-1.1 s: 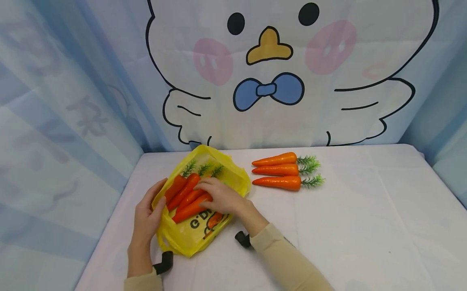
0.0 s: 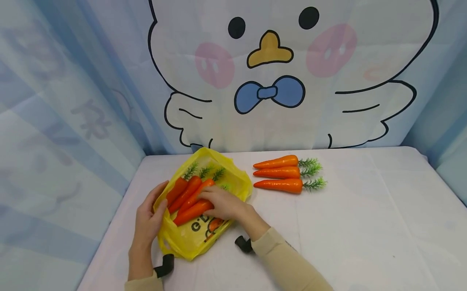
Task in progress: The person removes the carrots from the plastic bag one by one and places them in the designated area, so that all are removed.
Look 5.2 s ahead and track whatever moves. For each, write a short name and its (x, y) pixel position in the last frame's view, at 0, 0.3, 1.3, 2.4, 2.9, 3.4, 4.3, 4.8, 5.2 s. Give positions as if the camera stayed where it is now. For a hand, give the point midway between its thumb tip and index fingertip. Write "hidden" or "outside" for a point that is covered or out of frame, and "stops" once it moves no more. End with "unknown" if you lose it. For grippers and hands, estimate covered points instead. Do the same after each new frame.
orange toy carrot: (196, 210) (196, 211) (195, 208) (207, 196) (213, 189) (233, 182) (271, 184) (281, 190) (280, 194)
right hand: (201, 206) (201, 209) (203, 205) (216, 195) (224, 189) (244, 182) (280, 185) (288, 191) (289, 193)

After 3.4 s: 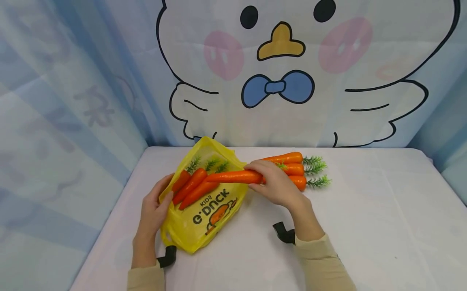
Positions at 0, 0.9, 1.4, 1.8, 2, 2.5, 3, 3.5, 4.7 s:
orange toy carrot: (238, 177) (276, 181) (285, 188) (284, 191) (283, 193) (285, 192) (284, 199) (285, 195) (284, 193)
left hand: (176, 182) (175, 182) (175, 182) (175, 182) (175, 182) (175, 182) (172, 182) (168, 180) (163, 179)
right hand: (248, 177) (284, 183) (292, 188) (292, 191) (292, 192) (293, 193) (294, 190) (293, 196) (288, 191)

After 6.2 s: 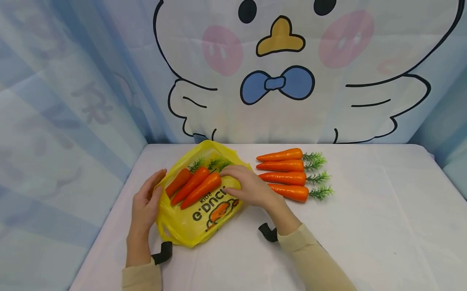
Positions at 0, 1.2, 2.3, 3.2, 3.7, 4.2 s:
orange toy carrot: (203, 189) (200, 191) (201, 195) (199, 198) (200, 197) (205, 195)
right hand: (223, 183) (204, 185) (209, 188) (208, 191) (210, 191) (215, 191)

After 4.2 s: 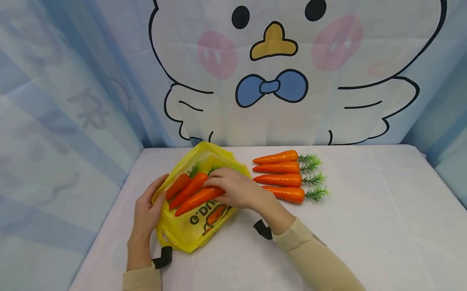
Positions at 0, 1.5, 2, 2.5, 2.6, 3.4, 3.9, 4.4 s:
orange toy carrot: (201, 197) (281, 166) (311, 156) (328, 154) (331, 155) (342, 159) (344, 162) (345, 164)
right hand: (211, 194) (291, 166) (319, 158) (335, 156) (337, 156) (350, 160) (351, 163) (351, 165)

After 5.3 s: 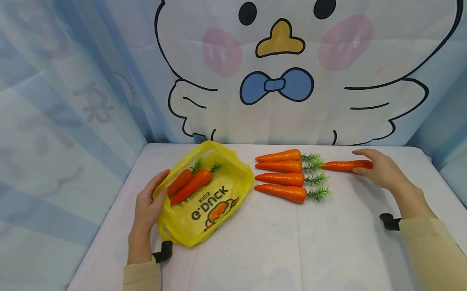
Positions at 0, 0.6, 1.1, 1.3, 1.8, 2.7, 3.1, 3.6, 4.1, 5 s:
right hand: (353, 161) (338, 154) (317, 156) (308, 157) (281, 156) (233, 166) (221, 170) (206, 172) (201, 173) (200, 178)

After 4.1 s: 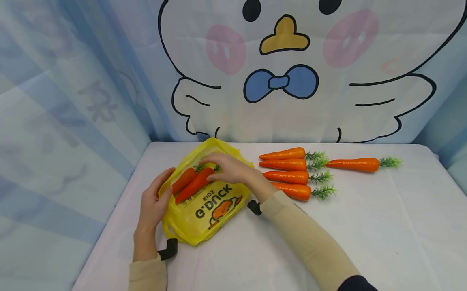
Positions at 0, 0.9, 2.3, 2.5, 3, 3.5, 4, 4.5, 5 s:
orange toy carrot: (197, 184) (196, 185) (199, 186) (200, 185) (200, 182) (203, 183) (209, 183) (231, 177) (264, 171)
right hand: (205, 171) (203, 176) (210, 180) (211, 180) (211, 179) (215, 179) (222, 180) (242, 175) (272, 172)

